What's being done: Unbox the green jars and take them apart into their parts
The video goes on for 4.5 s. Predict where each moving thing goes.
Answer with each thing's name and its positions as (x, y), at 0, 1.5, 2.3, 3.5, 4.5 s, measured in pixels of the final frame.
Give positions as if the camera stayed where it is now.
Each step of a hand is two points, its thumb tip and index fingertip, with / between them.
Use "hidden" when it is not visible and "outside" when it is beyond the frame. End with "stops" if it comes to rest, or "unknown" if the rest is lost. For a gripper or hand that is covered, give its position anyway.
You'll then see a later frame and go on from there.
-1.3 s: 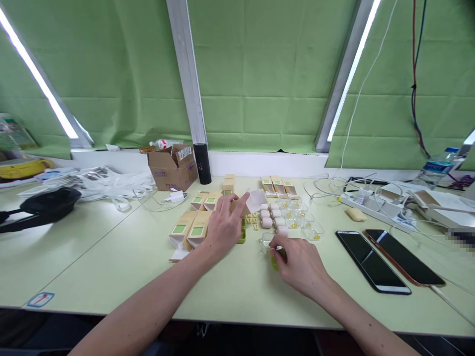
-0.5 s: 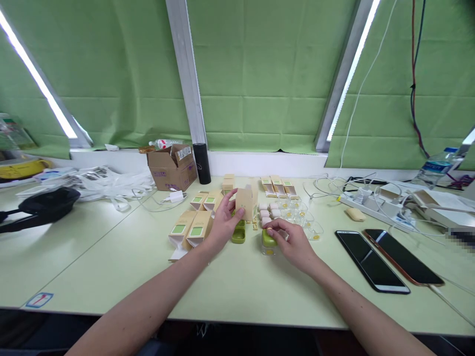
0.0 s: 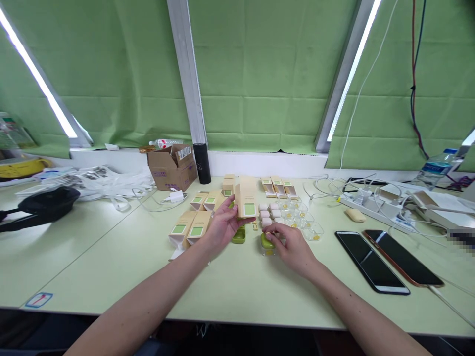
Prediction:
tan cardboard carton with green label: (247, 199) (256, 202) (255, 203) (257, 203) (259, 207)
left hand: (241, 207)/(239, 195) (252, 218)/(249, 199) (250, 220)/(249, 202) (247, 222)/(249, 199) (259, 224)/(247, 196)
right hand: (270, 236)/(265, 236) (258, 206)/(262, 207) (255, 210)/(259, 209) (263, 204)/(262, 209) (263, 205)/(259, 207)

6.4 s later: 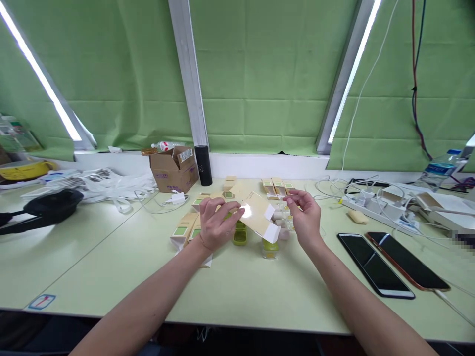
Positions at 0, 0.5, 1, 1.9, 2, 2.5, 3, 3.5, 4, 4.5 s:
tan cardboard carton with green label: (258, 216) (248, 176) (255, 188) stops
green jar lid: (270, 244) (270, 244) (270, 244) (270, 244) (270, 244) (270, 244) (270, 244) (270, 244) (268, 235) (257, 216)
clear plastic jar body: (270, 253) (270, 253) (270, 253) (270, 253) (270, 253) (270, 253) (270, 253) (270, 253) (269, 246) (261, 223)
small yellow ring handle: (270, 239) (270, 239) (270, 239) (270, 239) (270, 239) (270, 239) (270, 239) (270, 239) (268, 231) (252, 214)
left hand: (239, 213)/(242, 213) (245, 178)/(241, 175) (257, 188)/(248, 182) unknown
right hand: (288, 198)/(289, 194) (289, 215)/(287, 208) (287, 220)/(284, 212) (286, 224)/(279, 216) (287, 224)/(279, 216) (287, 224)/(279, 216) (285, 224)/(278, 220) (287, 223)/(280, 218) (286, 222)/(281, 217) (258, 230)/(262, 213)

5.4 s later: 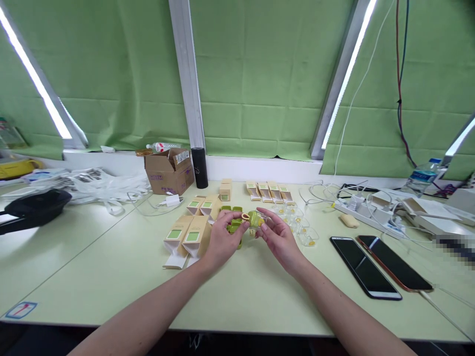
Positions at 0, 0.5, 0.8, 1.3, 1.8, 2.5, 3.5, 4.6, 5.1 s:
green jar lid: (253, 220) (255, 228) (257, 230) (239, 212) (236, 211) (237, 212) (238, 214) (245, 220) (242, 217)
clear plastic jar body: (258, 226) (264, 228) (268, 228) (264, 221) (289, 208) (303, 239) stops
small yellow ring handle: (246, 217) (248, 226) (242, 220) (232, 210) (230, 209) (231, 210) hidden hidden hidden
left hand: (247, 221)/(245, 218) (249, 229)/(252, 234) (249, 234)/(253, 240) (234, 211)/(230, 215) (233, 208)/(229, 211) (235, 209)/(230, 211) (242, 215)/(235, 216) (245, 215)/(249, 207) (250, 222)/(247, 210)
right hand: (261, 225)/(259, 210) (261, 236)/(263, 211) (263, 238)/(262, 215) (263, 229)/(268, 208) (291, 217)/(294, 216) (303, 241)/(298, 245) (253, 227)/(250, 203) (255, 225)/(252, 207) (254, 225)/(250, 212)

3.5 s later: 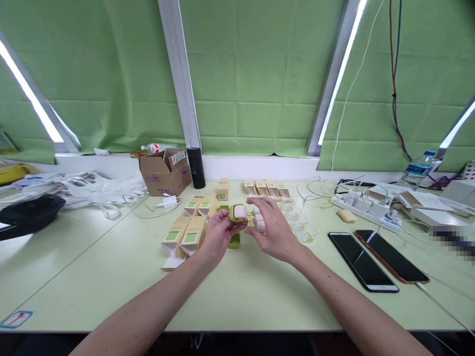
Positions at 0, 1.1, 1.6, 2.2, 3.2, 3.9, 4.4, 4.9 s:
green jar lid: (235, 214) (243, 220) (240, 217) (240, 219) (239, 222) (242, 218) (242, 215) (240, 213)
pale pink roller insert: (240, 212) (246, 215) (250, 218) (249, 219) (247, 221) (253, 216) (268, 205) (266, 207)
left hand: (240, 215)/(232, 216) (242, 215)/(246, 206) (247, 221)/(244, 209) (248, 223)/(246, 212) (245, 225)/(249, 216) (248, 224)/(246, 212) (242, 220)/(239, 207) unknown
right hand: (250, 226)/(247, 202) (253, 224)/(249, 206) (252, 225)/(247, 211) (253, 225)/(245, 213) (251, 226)/(242, 215) (253, 219)/(250, 214) (274, 203)/(268, 204) (265, 210)/(264, 199)

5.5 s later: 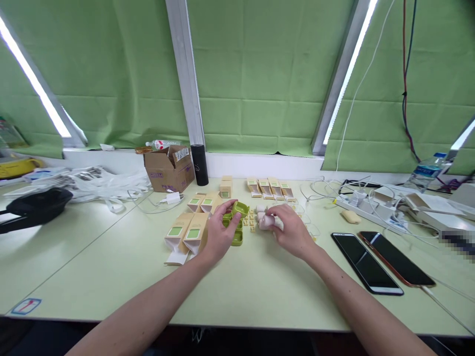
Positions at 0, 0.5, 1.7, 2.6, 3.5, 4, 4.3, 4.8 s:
green jar lid: (241, 209) (243, 209) (242, 206) (255, 218) (254, 220) (254, 220) (255, 215) (252, 218)
pale pink roller insert: (268, 220) (266, 232) (259, 229) hidden hidden hidden hidden hidden
left hand: (240, 213)/(236, 201) (242, 215)/(237, 202) (241, 211)/(241, 212) (248, 219)/(249, 215) (243, 220)/(246, 220) (245, 221)/(246, 221) (247, 223)/(247, 214) (249, 226)/(252, 210)
right hand: (275, 226)/(267, 218) (274, 237)/(265, 233) (247, 225)/(249, 204) (254, 228)/(255, 211) (254, 230)/(252, 213) (253, 229)/(250, 213) (254, 223)/(251, 207) (258, 227)/(255, 205)

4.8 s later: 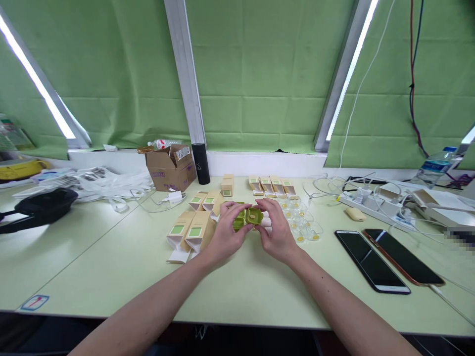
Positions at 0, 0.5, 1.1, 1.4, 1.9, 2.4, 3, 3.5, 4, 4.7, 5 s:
green jar lid: (253, 216) (248, 219) (248, 222) (248, 220) (249, 220) (246, 213) (237, 202) (237, 202) (235, 203) (227, 206) (221, 229)
small yellow ring handle: (247, 217) (246, 219) (247, 221) (247, 221) (249, 221) (252, 219) (250, 226) stops
left hand: (250, 224)/(253, 208) (247, 226)/(252, 212) (246, 227)/(254, 215) (247, 225)/(253, 213) (245, 224)/(252, 212) (241, 219)/(245, 206) (239, 209)/(232, 198) (236, 206)/(232, 204) (232, 201)/(233, 208) (225, 213)/(224, 216) (218, 234)/(214, 244)
right hand: (259, 225)/(256, 203) (260, 221)/(252, 218) (261, 219)/(255, 221) (262, 218)/(256, 221) (261, 220)/(256, 222) (261, 221)/(256, 222) (254, 225)/(251, 229) (250, 225)/(249, 230) (258, 221)/(254, 225) (255, 225)/(252, 230) (254, 226)/(252, 232)

